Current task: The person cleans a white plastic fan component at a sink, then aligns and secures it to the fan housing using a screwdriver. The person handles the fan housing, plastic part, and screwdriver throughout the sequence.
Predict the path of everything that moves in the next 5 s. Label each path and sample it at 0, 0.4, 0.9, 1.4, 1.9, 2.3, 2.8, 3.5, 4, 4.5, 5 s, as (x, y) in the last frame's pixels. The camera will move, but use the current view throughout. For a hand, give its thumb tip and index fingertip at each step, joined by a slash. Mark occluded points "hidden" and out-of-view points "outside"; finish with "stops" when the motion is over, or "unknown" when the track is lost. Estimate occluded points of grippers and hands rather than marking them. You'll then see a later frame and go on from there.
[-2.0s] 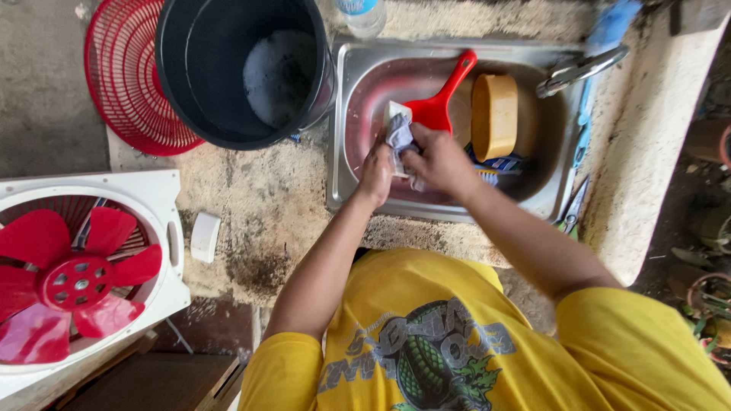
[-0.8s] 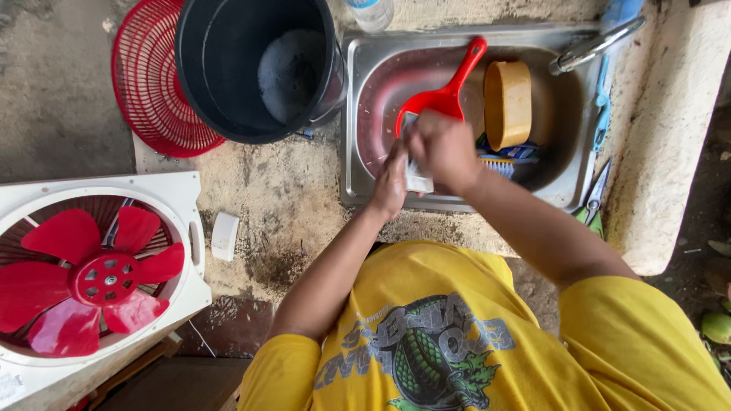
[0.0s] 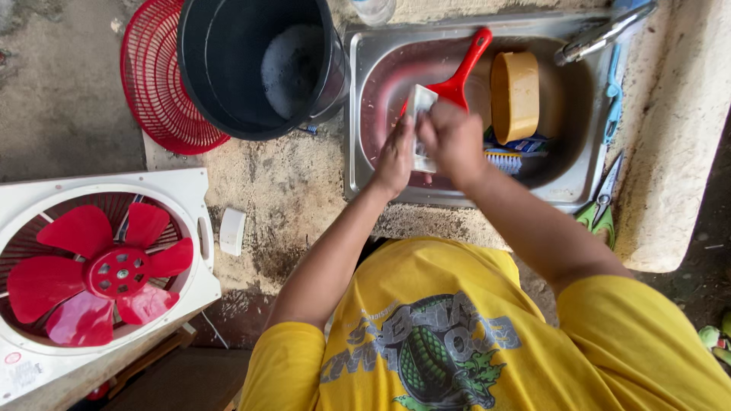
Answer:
white plastic fan part: (421, 128) (411, 133) (410, 123) (410, 121) (398, 101) (436, 152) (430, 144) (422, 132) (430, 106) (429, 149) (428, 187)
pale lilac cloth: (424, 123) (419, 117) (409, 126) (437, 127) (418, 121) (427, 110) (420, 110) (436, 97) (450, 86) (417, 155) (461, 158)
left hand: (400, 121)/(427, 118) (385, 130)/(419, 132) (390, 129)/(418, 122) (392, 120)/(414, 124) (382, 102)/(402, 100) (427, 126)/(445, 125) (383, 119)/(401, 114) (397, 116)/(409, 130) (405, 81)/(431, 84) (381, 105)/(401, 88) (425, 150)/(422, 126)
right hand: (420, 120)/(431, 129) (422, 103)/(430, 119) (406, 133)/(418, 136) (417, 147)/(427, 141) (406, 148)/(396, 123) (426, 82)/(430, 104) (393, 132)/(385, 123) (428, 58)/(428, 85) (441, 110)/(451, 71) (410, 183)/(407, 155) (446, 146)/(449, 152)

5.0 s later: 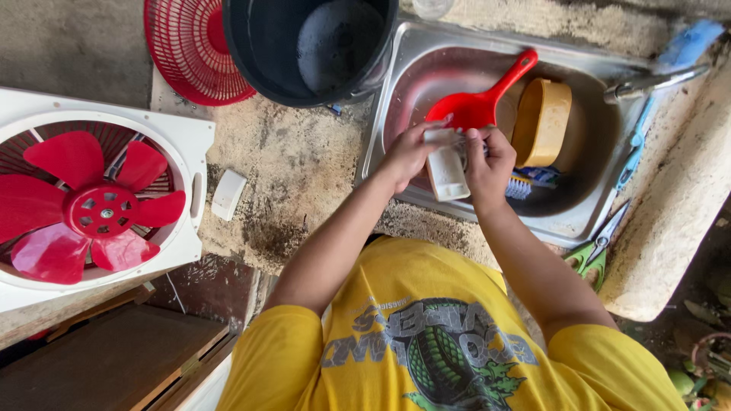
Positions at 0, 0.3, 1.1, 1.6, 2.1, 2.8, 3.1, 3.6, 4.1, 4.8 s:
white plastic fan part: (445, 166) (406, 174) (360, 161) stops
white plastic fan part: (228, 194) (228, 194) (252, 204) (388, 194) (480, 148) (488, 110) (478, 115) (473, 123) (473, 115) (491, 130)
pale lilac cloth: (480, 146) (436, 195) (407, 180) (488, 185) (493, 171) (506, 138) (493, 141) (511, 157) (500, 149) (535, 126)
left hand: (443, 142)/(443, 126) (400, 153)/(393, 138) (264, 211)/(232, 197) (370, 185)/(395, 177) (464, 141)/(479, 124) (463, 105)/(488, 103) (454, 98)/(479, 101) (450, 94)/(478, 91) (458, 95)/(468, 95) (468, 99)/(501, 110)
right hand: (472, 131)/(469, 142) (416, 185)/(423, 186) (392, 185)/(403, 172) (512, 194)/(515, 174) (490, 183)/(491, 167) (499, 160)/(509, 144) (492, 180)/(487, 167) (517, 164)/(515, 151) (486, 171)/(483, 164) (527, 120)/(529, 112)

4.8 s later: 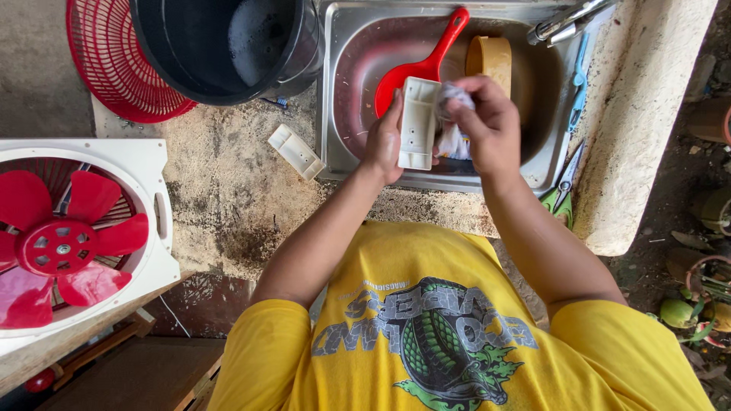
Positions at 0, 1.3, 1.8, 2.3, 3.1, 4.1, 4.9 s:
white plastic fan part: (418, 123) (419, 141) (388, 149) (377, 120) (431, 155) (421, 124) (399, 128)
pale lilac cloth: (453, 118) hidden hidden hidden (365, 131) (418, 124) (399, 152)
left hand: (394, 94)/(429, 102) (432, 119)/(441, 108) (420, 112)/(430, 111) (390, 60)/(410, 50) (417, 106)/(436, 94) (418, 99)/(432, 87) (394, 115)/(409, 110)

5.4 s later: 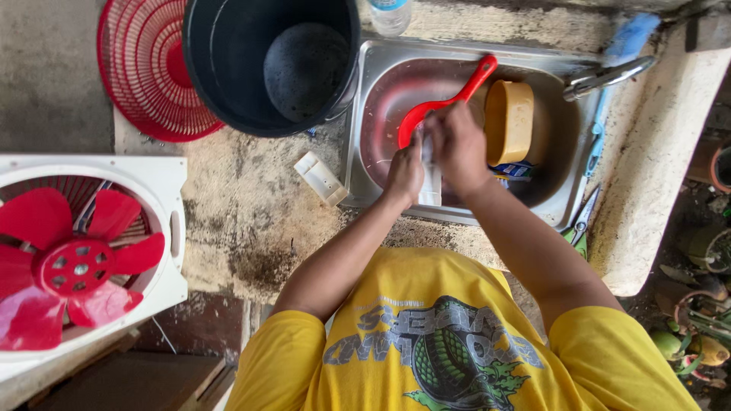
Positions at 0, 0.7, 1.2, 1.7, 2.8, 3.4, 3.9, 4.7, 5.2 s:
white plastic fan part: (321, 178) (321, 178) (321, 178) (321, 178) (321, 178) (321, 178) (328, 184) (441, 119) (442, 152)
white plastic fan part: (429, 174) (351, 201) (312, 190) (276, 227) (276, 227) (276, 227) (311, 200) (444, 132) (425, 130)
pale lilac cloth: (427, 139) (483, 88) (466, 6) stops
clear bottle with blue label: (389, 14) (389, 14) (368, 48) (340, 94) (378, 272) (456, 237) (480, 226) (492, 227) (493, 231)
left hand: (417, 131)/(441, 150) (362, 164)/(358, 157) (311, 164)/(292, 163) (371, 185)/(350, 175) (407, 256)/(463, 197) (467, 196)/(483, 143) (312, 159)/(346, 141) (457, 107)/(464, 100) (454, 110)/(438, 107)
right hand: (430, 122)/(437, 120) (510, 48)/(501, 59) unknown

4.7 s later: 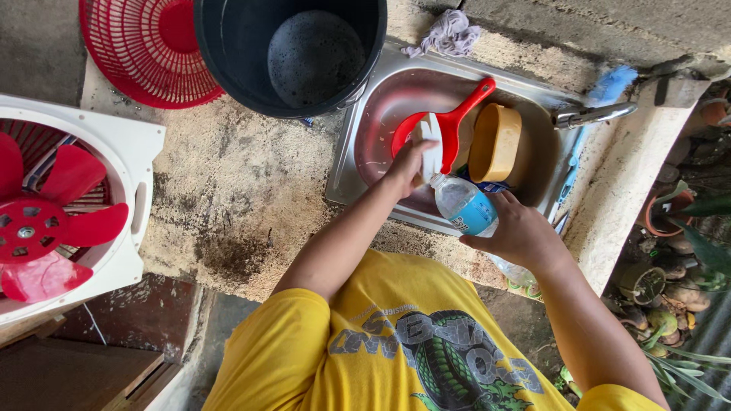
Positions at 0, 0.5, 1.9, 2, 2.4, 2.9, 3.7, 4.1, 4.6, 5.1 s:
white plastic fan part: (424, 146) (422, 178) (424, 170) (418, 183) (417, 160) (426, 157) (396, 199) (378, 218) (403, 226) (435, 182)
white plastic fan part: (432, 146) (414, 149) (412, 153) (418, 156) (406, 154) (418, 146) (416, 191) (396, 215) (407, 205) (432, 145)
clear bottle with blue label: (477, 219) (481, 223) (477, 221) (476, 218) (480, 192) (483, 163) (440, 167) (418, 214) (444, 189) (512, 236)
left hand: (436, 140)/(439, 140) (431, 146)/(416, 146) (425, 151)/(415, 139) (429, 155)/(405, 144) (420, 148)/(410, 126) (421, 147)/(411, 124) (410, 184)/(425, 183) (395, 208)/(410, 217) (403, 198)/(417, 189) (430, 144)/(431, 142)
right hand: (461, 243)/(484, 192) (467, 248)/(490, 195) (463, 246)/(485, 190) (464, 245)/(491, 191) (464, 222)/(496, 178) (468, 184)/(493, 148) (496, 131)/(457, 123) (443, 120)/(441, 130) (498, 144)/(458, 140) (495, 177)/(468, 190)

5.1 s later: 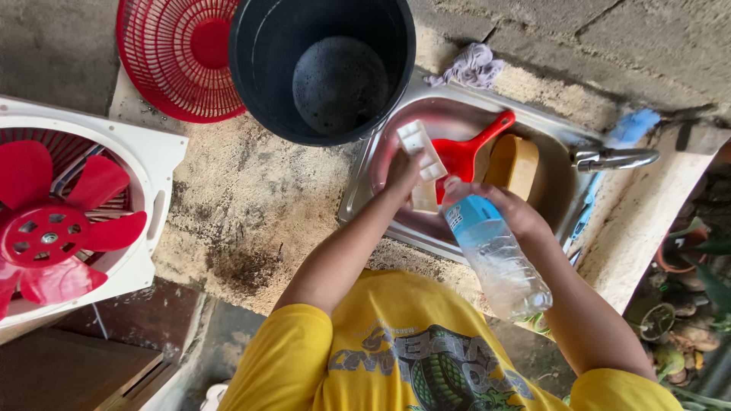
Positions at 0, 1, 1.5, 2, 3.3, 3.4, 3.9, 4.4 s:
white plastic fan part: (424, 188) (414, 202) (406, 204) (397, 190) (411, 236) (401, 237) (308, 197) (216, 207)
white plastic fan part: (420, 151) (424, 167) (415, 167) (403, 160) (445, 181) (463, 164) (412, 176) (274, 181)
clear bottle with blue label: (493, 249) outside (435, 1) (435, 1) (435, 1) (435, 1) (435, 1) hidden
red plastic water dipper: (457, 159) (457, 159) (457, 159) (464, 158) (445, 125) stops
left hand: (424, 151)/(426, 150) (426, 171)/(429, 177) (418, 172)/(421, 174) (411, 162)/(417, 161) (415, 190)/(445, 213) (406, 190)/(431, 205) (293, 210)/(298, 202) (230, 208)/(242, 203)
right hand: (480, 187)/(454, 199) (434, 7)/outside (459, 39)/outside (514, 115)/(521, 108) (454, 180)/(453, 172) (473, 167)/(472, 158) (419, 158)/(423, 163) (268, 161)/(279, 153)

